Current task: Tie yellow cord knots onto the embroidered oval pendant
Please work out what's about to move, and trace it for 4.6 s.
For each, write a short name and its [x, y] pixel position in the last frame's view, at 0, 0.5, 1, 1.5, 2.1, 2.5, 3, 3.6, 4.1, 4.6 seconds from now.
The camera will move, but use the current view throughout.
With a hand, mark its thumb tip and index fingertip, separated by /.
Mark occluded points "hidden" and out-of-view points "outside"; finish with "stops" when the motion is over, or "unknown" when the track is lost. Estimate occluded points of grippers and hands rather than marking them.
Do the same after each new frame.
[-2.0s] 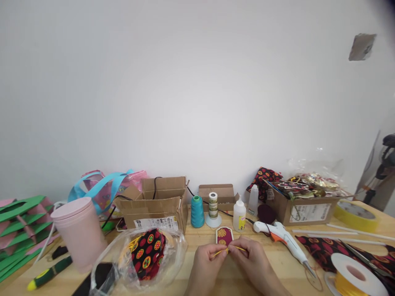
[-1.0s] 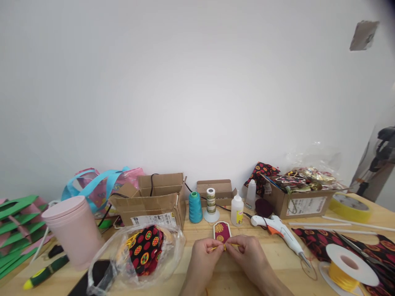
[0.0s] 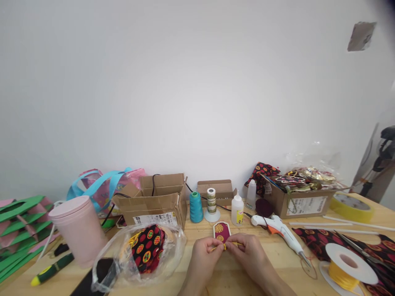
left hand: [224, 244]/[225, 248] [224, 246]/[226, 251] [224, 244]/[228, 251] [225, 246]/[228, 248] [225, 250]/[231, 256] [225, 245]/[228, 243] [224, 243]/[227, 245] [224, 245]/[227, 248] [227, 244]/[230, 251] [226, 242]/[228, 251]
right hand: [228, 241]/[223, 246] [228, 242]/[225, 248] [227, 239]/[223, 245] [228, 245]/[222, 245] [227, 245]/[228, 257] [226, 240]/[223, 249] [228, 240]/[227, 247] [226, 247]/[223, 246] [228, 248]/[222, 249] [229, 246]/[227, 251]

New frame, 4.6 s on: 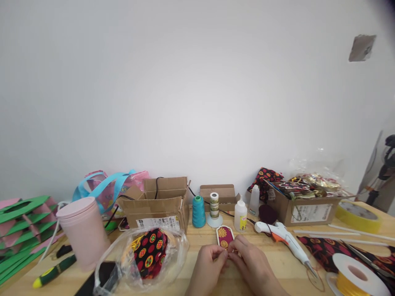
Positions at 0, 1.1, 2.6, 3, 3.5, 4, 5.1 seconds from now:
left hand: [230, 248]/[232, 258] [227, 249]/[230, 258] [226, 249]/[228, 248] [227, 250]/[225, 239] [227, 248]/[224, 237] [226, 252]/[226, 240] [225, 255]/[226, 249]
right hand: [233, 252]/[231, 258] [231, 252]/[230, 259] [232, 253]/[226, 258] [233, 251]/[228, 250] [234, 250]/[227, 252] [234, 254]/[230, 257] unknown

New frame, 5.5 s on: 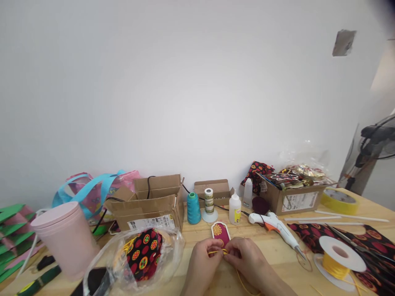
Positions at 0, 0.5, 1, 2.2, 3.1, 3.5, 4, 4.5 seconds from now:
left hand: [222, 250]/[224, 243] [222, 250]/[225, 252] [225, 252]/[228, 253] [225, 248]/[228, 247] [224, 247]/[226, 250] [222, 245]/[226, 247] [223, 243]/[227, 244] [223, 244]/[227, 243]
right hand: [228, 255]/[226, 257] [229, 251]/[224, 250] [232, 248]/[226, 251] [231, 244]/[227, 248] [229, 239]/[227, 247] [228, 242]/[224, 249] [227, 241]/[222, 246] [226, 241]/[222, 246]

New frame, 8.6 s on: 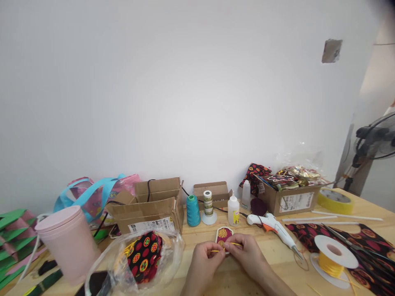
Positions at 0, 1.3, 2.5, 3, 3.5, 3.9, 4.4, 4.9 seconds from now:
left hand: [226, 250]/[226, 253] [224, 249]/[227, 254] [224, 251]/[226, 253] [226, 251]/[224, 254] [227, 250]/[226, 255] [225, 250]/[228, 255] [220, 240]/[221, 244] [222, 245]/[224, 248]
right hand: [224, 242]/[223, 249] [225, 241]/[224, 248] [224, 243]/[223, 253] [223, 242]/[223, 251] [223, 245]/[224, 253] [226, 239]/[227, 248] [226, 235]/[226, 244] [228, 235]/[227, 243]

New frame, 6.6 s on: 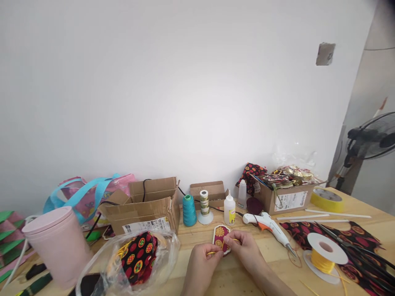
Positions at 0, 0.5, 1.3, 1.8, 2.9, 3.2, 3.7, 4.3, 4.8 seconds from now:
right hand: [223, 236]/[224, 244] [222, 238]/[223, 246] [222, 242]/[222, 253] [222, 238]/[221, 248] [219, 242]/[219, 250] [221, 239]/[220, 248] stops

